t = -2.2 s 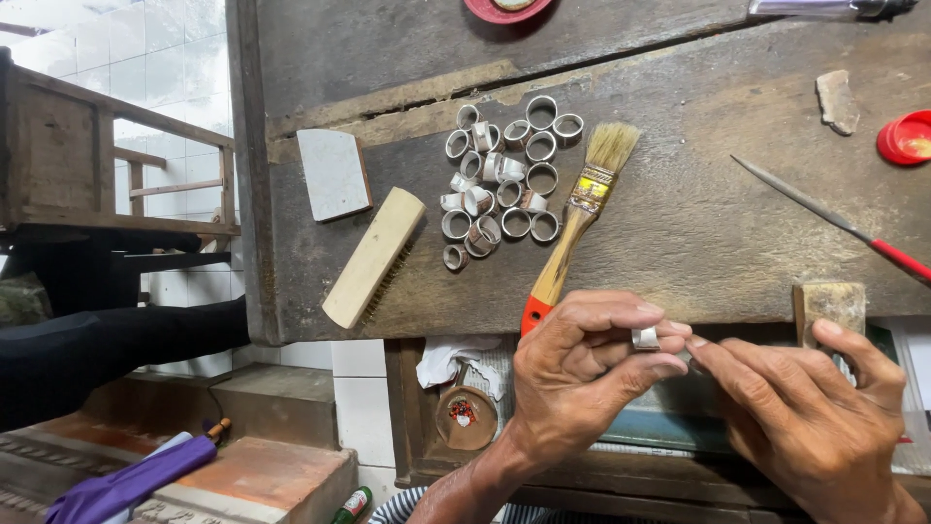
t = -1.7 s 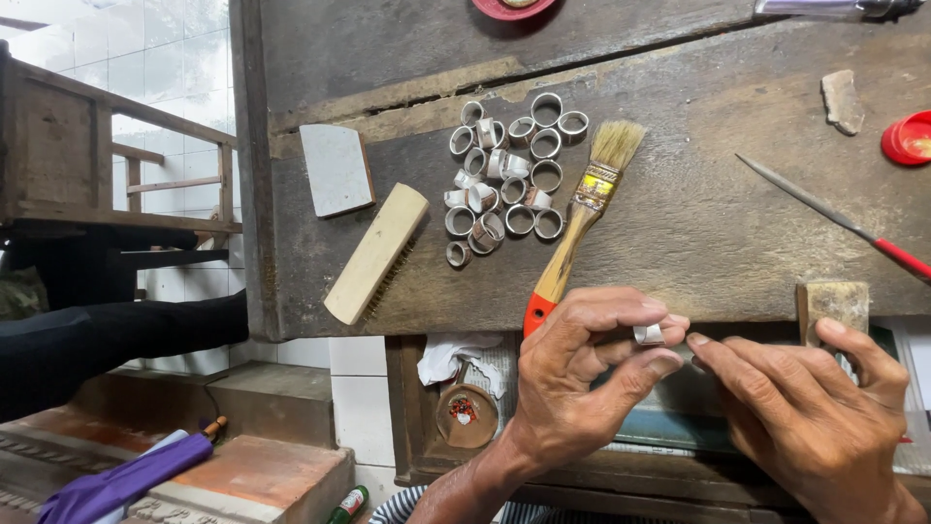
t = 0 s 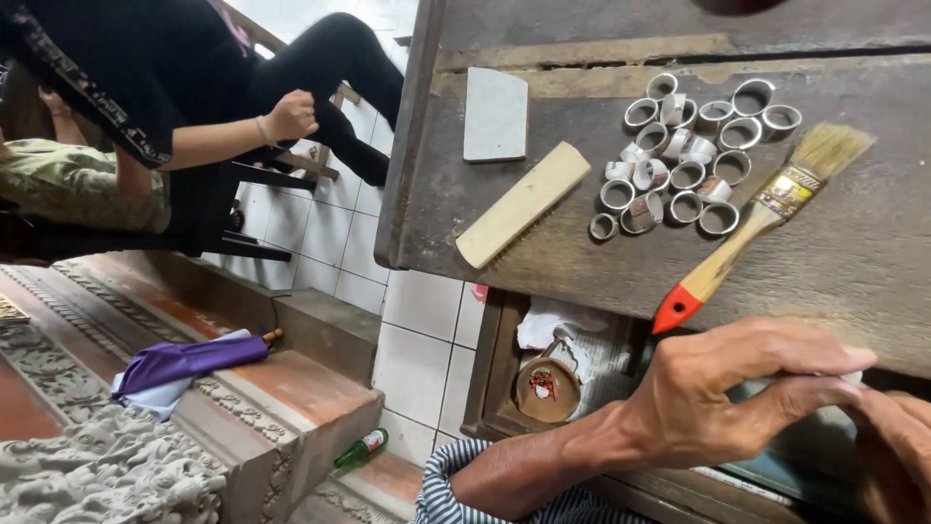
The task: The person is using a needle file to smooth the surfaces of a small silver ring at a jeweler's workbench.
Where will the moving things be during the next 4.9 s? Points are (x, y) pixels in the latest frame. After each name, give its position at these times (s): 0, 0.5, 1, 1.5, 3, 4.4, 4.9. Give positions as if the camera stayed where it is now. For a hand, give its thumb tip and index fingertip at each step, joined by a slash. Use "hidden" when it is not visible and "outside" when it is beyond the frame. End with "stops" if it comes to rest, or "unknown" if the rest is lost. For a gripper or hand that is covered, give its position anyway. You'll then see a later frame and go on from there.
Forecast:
small silver ring: (851, 378) (856, 373) (891, 385) (888, 380) (839, 357) (845, 334) (845, 331)
needle file with red handle: outside outside outside outside outside (910, 404) (916, 389)
left hand: (844, 400)/(855, 360) (857, 400)/(855, 365) (888, 419)/(885, 391) (892, 413)/(881, 391) (847, 391)/(841, 338) (843, 354)/(847, 336) (827, 340)/(853, 347)

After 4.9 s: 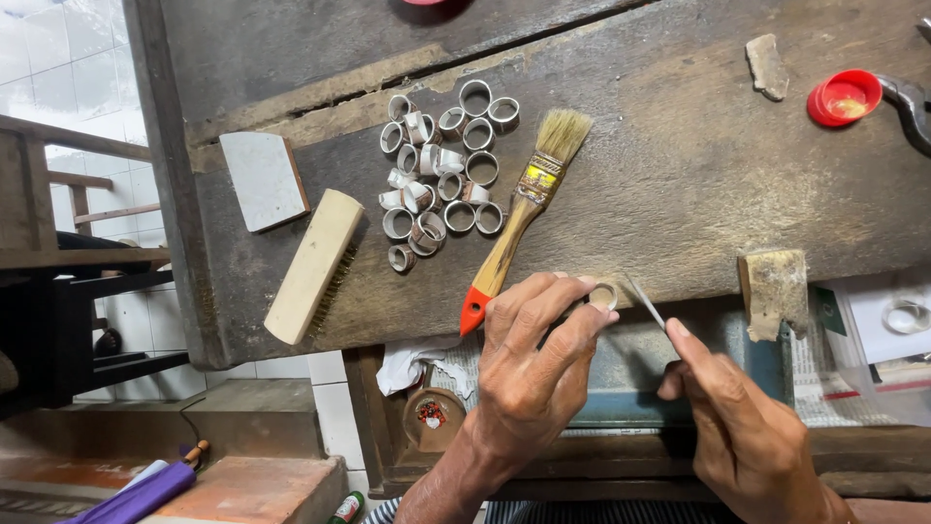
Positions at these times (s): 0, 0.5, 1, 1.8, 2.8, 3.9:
needle file with red handle: (666, 329) (648, 326) (654, 327) (638, 311) (646, 319) (637, 294)
right hand: (687, 389)/(680, 331) (680, 394)/(668, 332) (700, 381)/(667, 342) (701, 372)/(653, 330) (698, 377)/(658, 330) (690, 357)/(652, 312)

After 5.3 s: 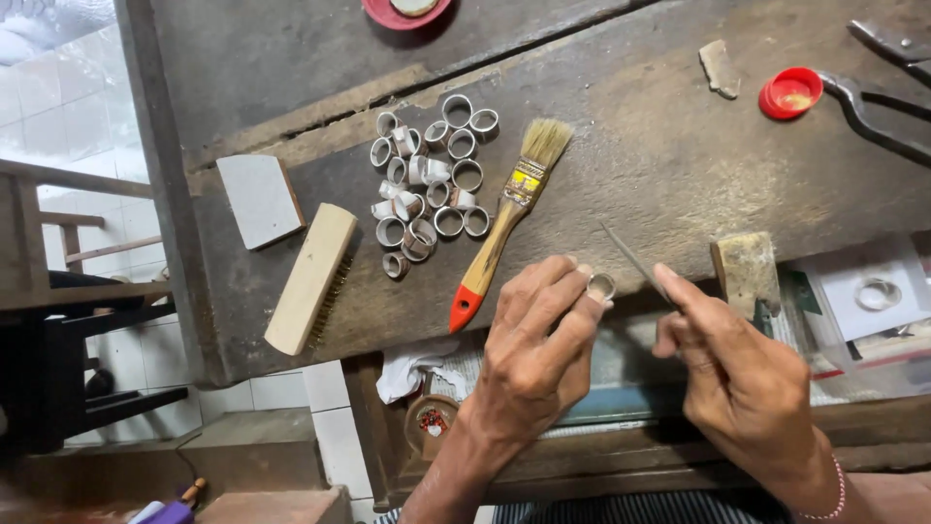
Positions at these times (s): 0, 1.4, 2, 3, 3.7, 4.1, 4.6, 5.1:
small silver ring: (599, 287) (658, 342) (649, 330) (629, 322) (625, 324) stops
needle file with red handle: (656, 285) (706, 352) (700, 348) (716, 325) (697, 319) (691, 322) stops
left hand: (589, 311)/(603, 303) (646, 363)/(630, 330) (650, 366)/(642, 317) (630, 368)/(630, 300) (625, 371)/(624, 302) (625, 371)/(622, 304) (626, 361)/(618, 309) (625, 359)/(618, 308)
right hand: (681, 327)/(669, 277) (680, 353)/(691, 332) (661, 352)/(681, 334) (694, 338)/(706, 309) (691, 331)/(692, 309) (684, 333)/(682, 312) stops

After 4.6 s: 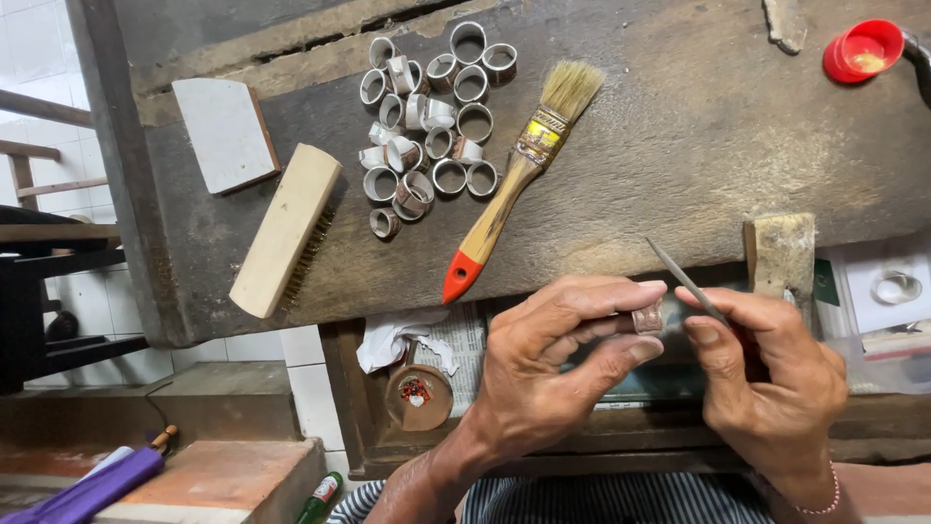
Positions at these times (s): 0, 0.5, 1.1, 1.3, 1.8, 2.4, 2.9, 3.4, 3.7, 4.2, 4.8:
small silver ring: (646, 317) (648, 311) (645, 311) (641, 314) (635, 295) (614, 259) stops
needle file with red handle: (708, 307) (709, 309) (704, 306) (704, 304) (709, 304) (668, 286) (649, 296) (638, 297) (638, 299) (637, 280) (633, 274)
left hand: (652, 351)/(650, 293) (651, 349)/(650, 291) (647, 342)/(649, 292) (645, 340)/(647, 293) (628, 310)/(628, 284) (623, 278)/(611, 251) (603, 275)/(605, 261) (610, 269)/(611, 264) (603, 276)/(610, 270) (606, 287)/(613, 275) (608, 280)/(613, 277)
right hand: (702, 317)/(703, 297) (700, 320)/(702, 295) (709, 322)/(703, 297) (713, 320)/(702, 295) (720, 319)/(716, 289) (699, 333)/(685, 289) (693, 337)/(670, 300) (695, 343)/(662, 302) (700, 341)/(660, 301) (715, 331)/(656, 296) (703, 327)/(650, 291)

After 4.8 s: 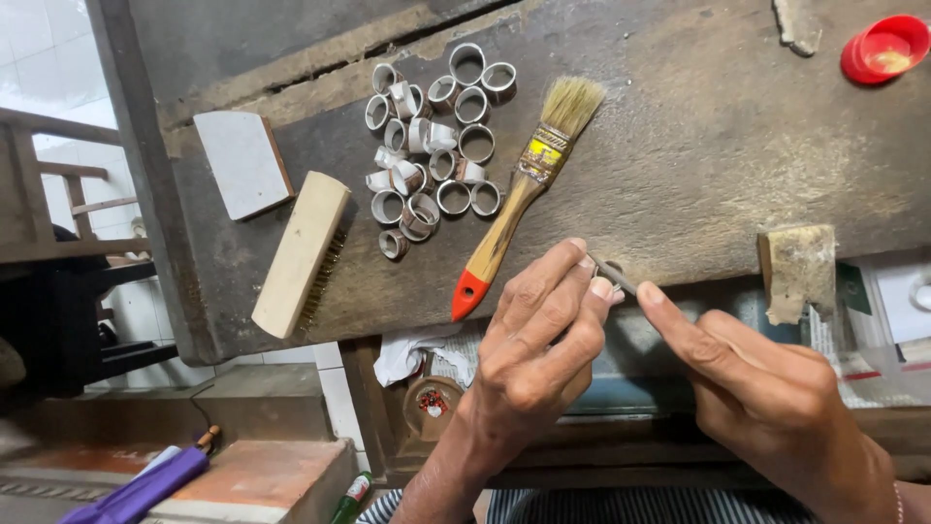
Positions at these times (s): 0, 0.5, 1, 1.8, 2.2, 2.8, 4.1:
small silver ring: (610, 281) (607, 278) (612, 280) (624, 284) (627, 287) (617, 280) (615, 282)
needle file with red handle: (634, 291) (648, 301) (653, 309) (638, 295) (649, 324) (656, 315) (656, 303)
left hand: (599, 305)/(606, 300) (586, 308)/(606, 301) (586, 315)/(610, 304) (608, 326)/(618, 305) (607, 329)/(618, 306) (614, 302)/(603, 325) (608, 301)/(605, 319)
right hand: (708, 343)/(651, 309) (714, 348)/(661, 314) (706, 360)/(664, 317) (692, 354)/(658, 308) (714, 379)/(664, 332) (699, 365)/(669, 324) (706, 349)/(667, 308)

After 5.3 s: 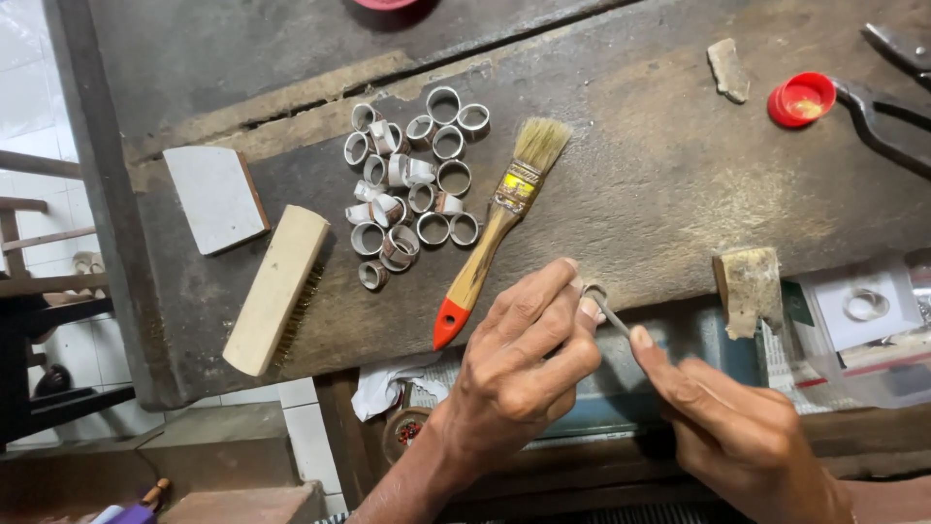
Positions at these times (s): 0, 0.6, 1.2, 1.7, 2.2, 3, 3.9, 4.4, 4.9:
small silver ring: (594, 300) (594, 296) (595, 297) (594, 305) (597, 308) (599, 305) (630, 336) (654, 357) (677, 378)
needle file with red handle: (627, 332) (626, 329) (627, 325) (627, 330) (625, 315) (628, 318) (673, 321) (700, 340) (675, 389)
left hand: (584, 325)/(589, 330) (584, 321)/(590, 326) (586, 327)/(591, 328) (585, 332)/(592, 332) (583, 335)/(597, 329) (587, 335)/(602, 328) (648, 355)/(631, 351) (647, 399)/(672, 369) (672, 395)/(679, 365)
right hand: (672, 386)/(638, 344) (673, 384)/(640, 341) (679, 375)/(639, 338) (666, 384)/(639, 339) (667, 372)/(637, 330) (676, 380)/(642, 337) (712, 368)/(689, 318) (725, 377)/(709, 343) (669, 404)/(669, 380)

